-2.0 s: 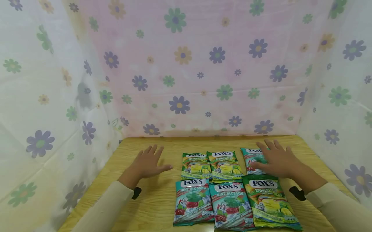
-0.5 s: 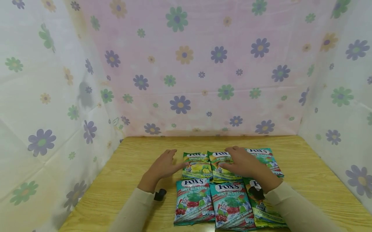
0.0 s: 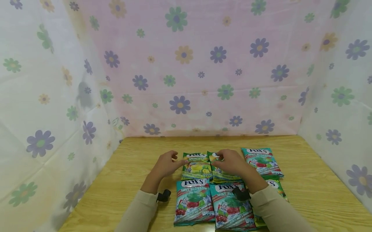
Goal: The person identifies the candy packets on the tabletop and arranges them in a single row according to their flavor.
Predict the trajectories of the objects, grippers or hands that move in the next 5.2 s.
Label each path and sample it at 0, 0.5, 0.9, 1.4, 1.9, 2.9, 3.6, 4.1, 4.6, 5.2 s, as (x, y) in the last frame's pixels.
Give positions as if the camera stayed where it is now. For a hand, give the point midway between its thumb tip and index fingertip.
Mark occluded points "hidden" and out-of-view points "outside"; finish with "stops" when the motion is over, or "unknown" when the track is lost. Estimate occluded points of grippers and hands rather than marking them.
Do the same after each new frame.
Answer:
green and yellow Fox's candy packet: (197, 166) (197, 166) (197, 165) (194, 165) (194, 165) (181, 154) (169, 150) (160, 147) (150, 148) (144, 153)
left hand: (179, 157) (182, 161) (182, 161) (182, 163) (180, 162) (166, 151) (154, 147) (145, 144) (134, 145) (128, 149)
right hand: (210, 159) (204, 162) (203, 163) (200, 163) (199, 163) (185, 154) (174, 151) (165, 150) (156, 150) (148, 155)

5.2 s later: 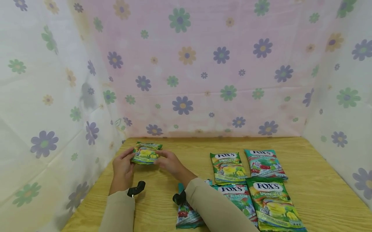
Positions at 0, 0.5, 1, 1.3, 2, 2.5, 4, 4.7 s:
left hand: (130, 149) (129, 153) (125, 155) (125, 157) (126, 155) (129, 149) (178, 149) (203, 154)
right hand: (151, 156) (151, 162) (150, 166) (150, 166) (152, 162) (156, 159) (198, 151) (220, 149)

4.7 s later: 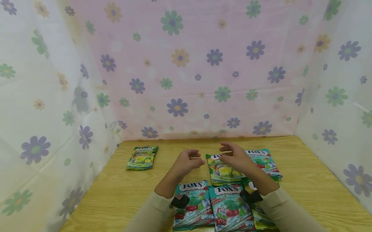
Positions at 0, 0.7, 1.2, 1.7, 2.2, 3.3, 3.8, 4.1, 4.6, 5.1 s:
green and yellow Fox's candy packet: (223, 169) (223, 169) (224, 169) (224, 169) (224, 168) (223, 163) (219, 159) (216, 155) (210, 153) (203, 149)
left hand: (198, 155) (205, 164) (206, 165) (205, 164) (206, 163) (204, 158) (201, 155) (198, 153) (191, 149) (182, 146)
right hand: (215, 149) (227, 152) (227, 153) (227, 155) (228, 156) (226, 150) (223, 148) (220, 145) (215, 143) (208, 141)

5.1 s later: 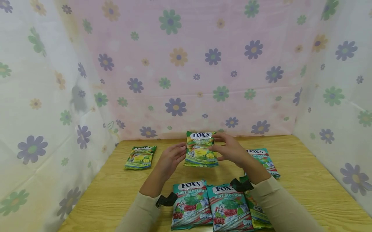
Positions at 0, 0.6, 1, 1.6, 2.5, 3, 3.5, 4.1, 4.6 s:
green and yellow Fox's candy packet: (201, 149) (189, 144) (181, 143) (172, 144) (167, 148) (165, 151) (165, 152) (164, 155) (164, 156)
left hand: (180, 146) (169, 141) (161, 139) (152, 139) (147, 143) (148, 146) (148, 147) (147, 148) (147, 150)
right hand: (206, 141) (196, 139) (189, 138) (178, 139) (171, 144) (171, 147) (173, 148) stops

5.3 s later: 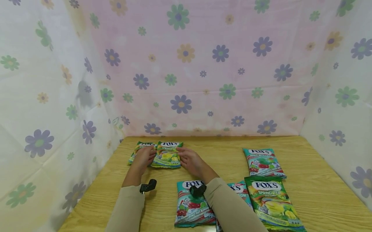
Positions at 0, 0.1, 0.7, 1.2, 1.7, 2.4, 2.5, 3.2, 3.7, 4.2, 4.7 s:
left hand: (149, 145) (149, 145) (148, 146) (148, 145) (148, 145) (151, 143) (152, 143) (165, 140) (180, 145) (199, 154) (221, 164)

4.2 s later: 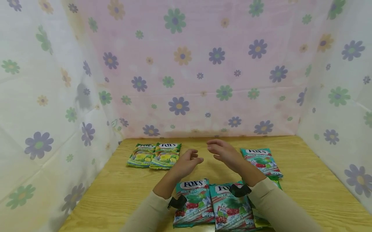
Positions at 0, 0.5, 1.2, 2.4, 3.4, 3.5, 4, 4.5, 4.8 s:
green and yellow Fox's candy packet: (276, 184) (276, 184) (276, 184) (276, 184) (275, 203) (274, 203) (275, 202) (271, 197) (270, 195)
left hand: (197, 154) (218, 163) (239, 180) (246, 193) (245, 191) (245, 191) (246, 189) (245, 186) (242, 183)
right hand: (203, 145) (225, 148) (254, 160) (281, 184) (280, 186) (280, 185) (280, 184) (280, 182) (277, 178)

